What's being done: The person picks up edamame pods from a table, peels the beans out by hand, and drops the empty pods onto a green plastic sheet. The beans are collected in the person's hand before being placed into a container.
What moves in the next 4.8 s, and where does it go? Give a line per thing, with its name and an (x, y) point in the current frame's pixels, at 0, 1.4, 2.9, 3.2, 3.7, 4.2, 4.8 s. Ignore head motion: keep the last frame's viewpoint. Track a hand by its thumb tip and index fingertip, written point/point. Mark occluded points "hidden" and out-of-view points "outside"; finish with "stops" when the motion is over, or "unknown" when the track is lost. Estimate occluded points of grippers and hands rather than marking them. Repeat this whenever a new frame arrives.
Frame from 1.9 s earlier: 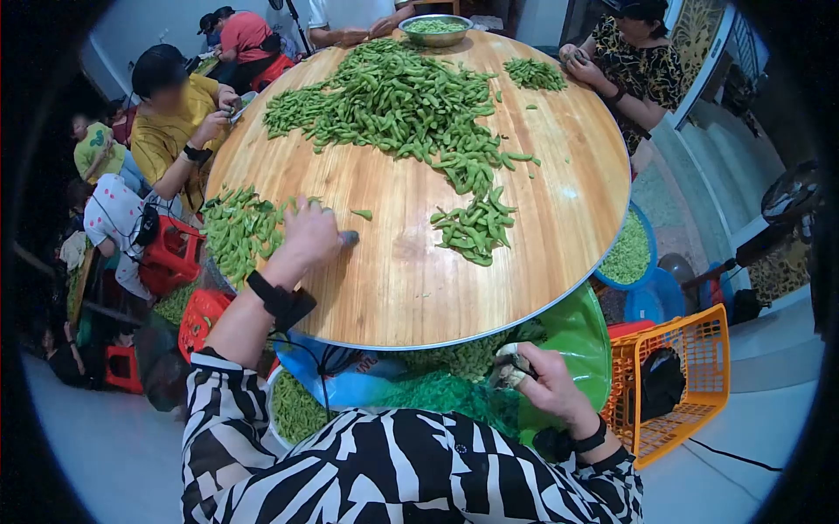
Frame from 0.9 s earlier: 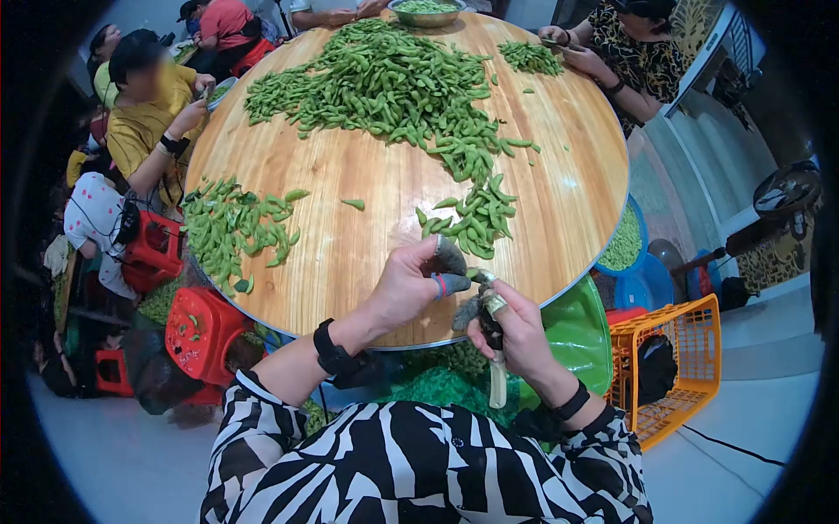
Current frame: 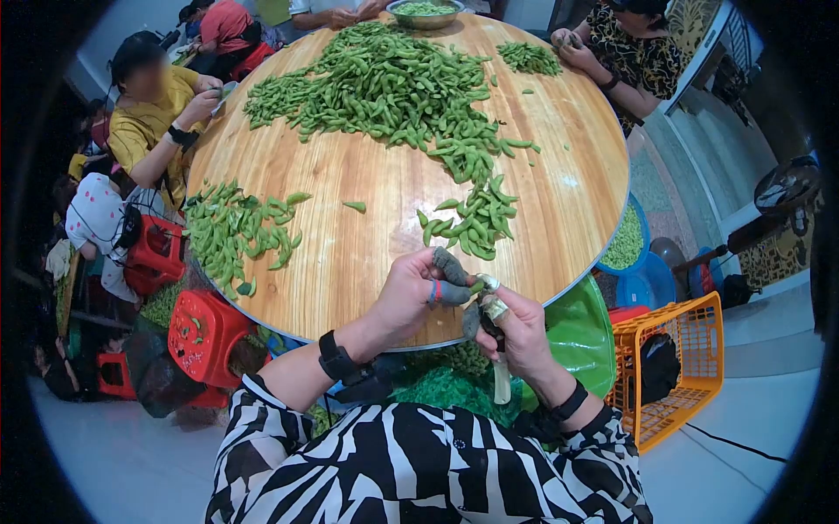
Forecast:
small knife with pale handle: (498, 354) (502, 360) (511, 305) (517, 316) (500, 333) (490, 362) (500, 358)
green edamame pod: (475, 284) (482, 281) (487, 302) (474, 304) (478, 334) (364, 257) (303, 210)
left hand: (463, 290)/(461, 274) (469, 293)/(474, 273) (473, 310)/(483, 293) (467, 312)/(466, 285) (467, 338)/(472, 322) (442, 336)/(458, 290) (429, 245)/(425, 231)
right hand: (493, 299)/(468, 284) (499, 295)/(476, 279) (499, 304)/(495, 287) (502, 314)/(505, 298) (489, 345)/(494, 333) (491, 376)/(489, 359) (498, 355)/(493, 341)

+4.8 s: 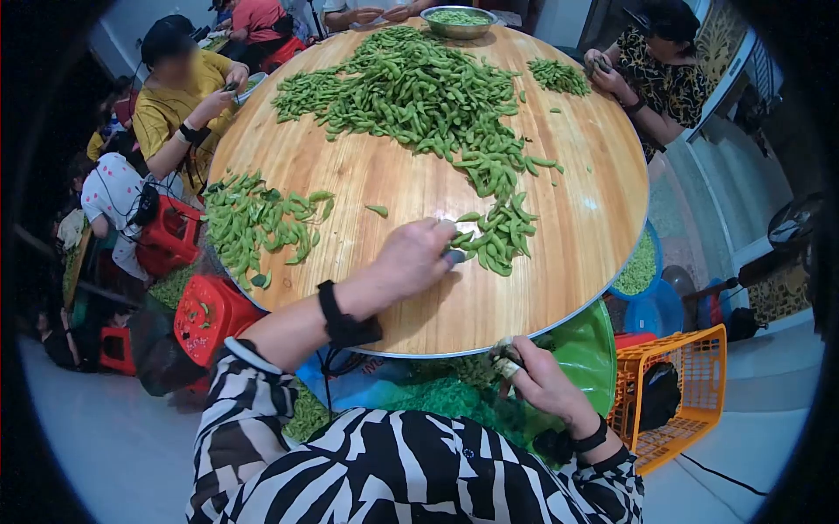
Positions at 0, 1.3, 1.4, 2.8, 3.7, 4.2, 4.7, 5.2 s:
small knife with pale handle: (507, 373) (509, 362) (511, 364) (510, 363) (508, 337) (508, 345) (518, 370) (513, 371)
green edamame pod: (459, 240) (492, 292) (491, 296) (495, 314) (484, 336) (400, 241) stops
green edamame pod: hidden hidden hidden (455, 271) (455, 271) (461, 271) (498, 301) (497, 301)
left hand: (448, 256)/(445, 242) (484, 297)/(492, 285) (481, 298)/(489, 288) (480, 321)/(489, 322) (469, 345)/(475, 344) (439, 271)/(452, 262) (485, 304)/(492, 300) (484, 309)/(493, 297)
right hand: (506, 370)/(502, 356) (508, 315)/(492, 284) (509, 315)/(492, 286) (502, 322)/(498, 306) (499, 346)/(497, 333) (501, 359)/(499, 337) (515, 323)/(500, 293) (518, 321)/(498, 292)

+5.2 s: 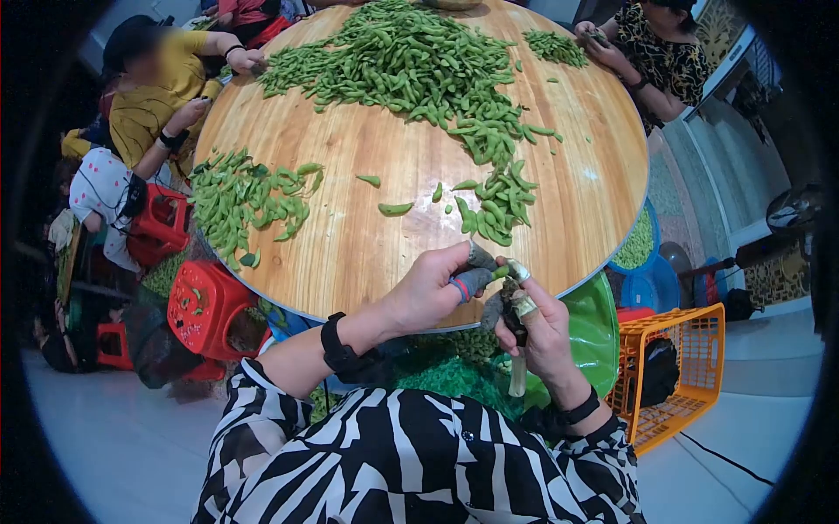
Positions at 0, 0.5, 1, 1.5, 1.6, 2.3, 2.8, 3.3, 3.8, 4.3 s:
small knife with pale handle: (518, 346) (519, 345) (519, 353) (515, 356) (515, 357) (512, 283) (519, 324) (535, 343) (517, 337) (518, 338)
green edamame pod: (499, 271) (497, 275) (489, 280) (494, 282) (497, 282) (492, 284) (437, 244) (398, 228) (362, 213) (362, 213)
green edamame pod: (437, 193) (437, 193) (437, 193) (437, 193) (437, 193) (437, 193) (437, 193) (440, 191) (499, 267) (498, 271)
left hand: (485, 279)/(494, 267) (485, 279)/(494, 267) (485, 290)/(497, 269) (485, 296)/(490, 277) (485, 291)/(492, 276) (480, 278)/(482, 297) (423, 257)/(425, 245) (432, 195)/(444, 194) (488, 272)/(496, 267) (486, 273)/(496, 264)
right hand: (522, 292)/(499, 262) (516, 298)/(497, 266) (516, 295)/(494, 268) (515, 293)/(488, 271) (519, 292)/(490, 268) (490, 295)/(495, 279) (515, 327)/(513, 310) (526, 315)/(511, 284) (518, 284)/(503, 251) (515, 290)/(496, 258)

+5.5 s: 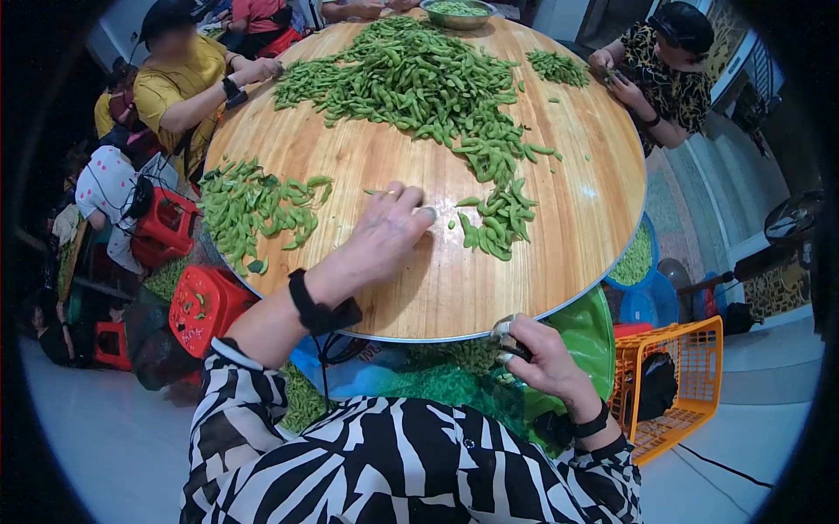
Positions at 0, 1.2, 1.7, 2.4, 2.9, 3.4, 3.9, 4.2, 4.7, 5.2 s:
small knife with pale handle: (516, 348) (522, 350) (523, 363) (518, 352) (525, 310) (526, 319) (519, 344) (531, 338) (556, 323) (546, 357)
green edamame pod: hidden (519, 272) (518, 280) (507, 277) (504, 302) (508, 318) (354, 221) (345, 232) stops
shelled green bean: (451, 224) (451, 224) (451, 224) (451, 224) (451, 224) (451, 224) (451, 224) (454, 231) (466, 327) hidden
left hand: (415, 231)/(427, 216) (489, 279)/(499, 270) (492, 279)/(512, 279) (487, 281)/(495, 285) (481, 315)/(496, 300) (489, 335)/(492, 323) (429, 239)/(441, 228) (445, 237)/(452, 228) (455, 341)/(468, 328) (469, 206)/(473, 197)
right hand: (506, 357)/(503, 338) (529, 293)/(506, 269) (531, 297)/(506, 276) (520, 293)/(498, 275) (510, 310)/(519, 282) (514, 324)/(520, 306) (511, 351)/(516, 341) (523, 342)/(516, 331) (543, 326)/(538, 318) (557, 313)/(534, 295)

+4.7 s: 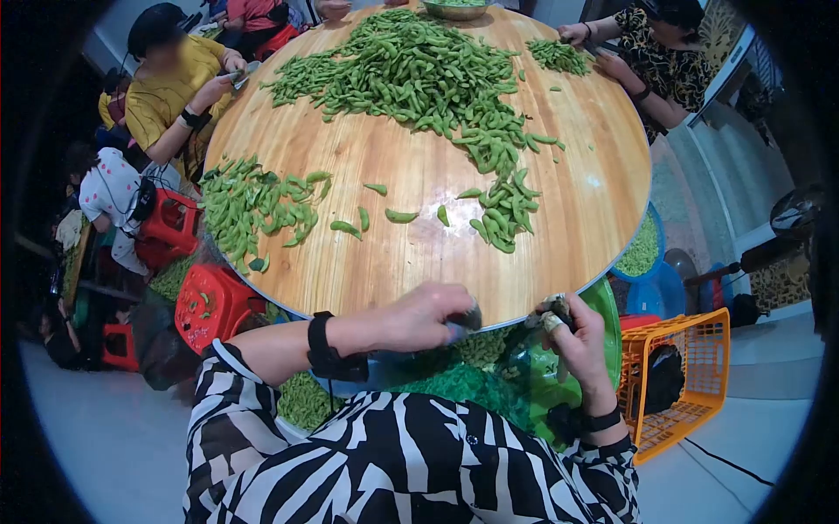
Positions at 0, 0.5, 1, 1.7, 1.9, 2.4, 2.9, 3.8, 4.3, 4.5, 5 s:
small knife with pale handle: (560, 317) (550, 352) (524, 347) (529, 343) (520, 319) (534, 347) (534, 348) (532, 342) (534, 334) (536, 336) (542, 334)
green edamame pod: (469, 194) (477, 192) (508, 268) (511, 281) (509, 300) (491, 295) (414, 241) hidden hidden hidden hidden
bunch of unshelled edamame pods: (506, 211) (506, 211) (506, 211) (506, 211) (506, 211) (506, 211) (506, 211) (506, 211) (506, 211) (512, 202) (458, 200)
left hand: (457, 336)/(470, 323) (470, 198)/(474, 188) (502, 273)/(509, 247) (498, 276)/(505, 243) (508, 293)/(514, 267) (476, 303)/(493, 287) (403, 228)/(421, 219) (404, 239)/(409, 226) (370, 172)/(372, 157) (537, 239)/(552, 209) (500, 144)/(497, 129)
right hand: (547, 320)/(542, 312) (561, 307)/(537, 288) (528, 291)/(511, 263) (521, 303)/(513, 268) (518, 316)/(514, 284) (529, 357)/(525, 336) (519, 355)/(518, 337) (519, 350)/(516, 333) (523, 343)/(524, 328) (526, 345)/(527, 329) (532, 342)/(533, 322)

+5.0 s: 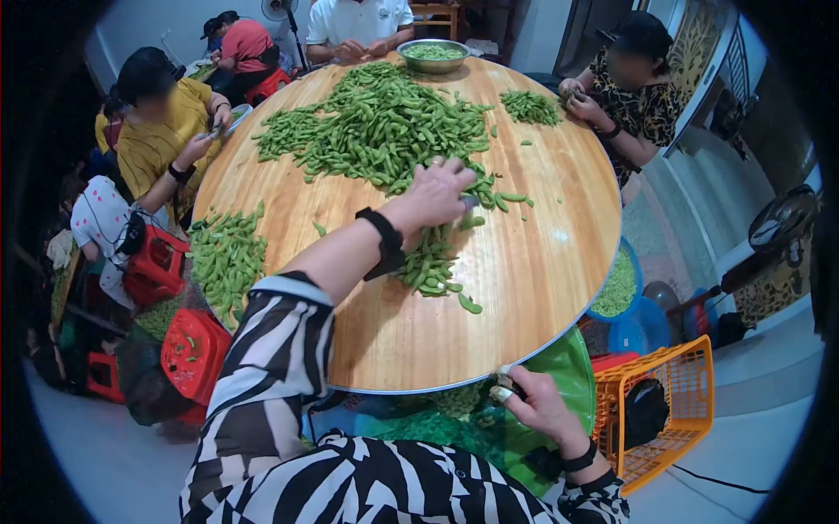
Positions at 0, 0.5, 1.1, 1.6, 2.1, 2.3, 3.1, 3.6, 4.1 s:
small knife with pale handle: (509, 388) (514, 389) (509, 391) (497, 361) (483, 376) (478, 383) (470, 398) (485, 403) (480, 392)
green edamame pod: (469, 304) (469, 304) (469, 304) (478, 290) (469, 336) (462, 343) (412, 332) hidden hidden
green edamame pod: hidden hidden hidden hidden hidden hidden hidden (387, 276) (435, 315)
left hand: (468, 208)/(465, 192) (485, 222)/(481, 211) (464, 266)/(468, 255) (473, 315)/(469, 309) (467, 348)/(463, 332) (458, 347)/(454, 336) (409, 338)/(405, 328) (381, 283)/(379, 272) (428, 327)/(424, 309)
right hand: (499, 395)/(499, 377) (503, 397)/(505, 381) (505, 390)/(497, 375) (504, 343)/(486, 334) (484, 352)/(466, 353) (481, 355)/(464, 352) (465, 358)/(446, 336) (478, 368)/(458, 350) (476, 349)/(455, 324)

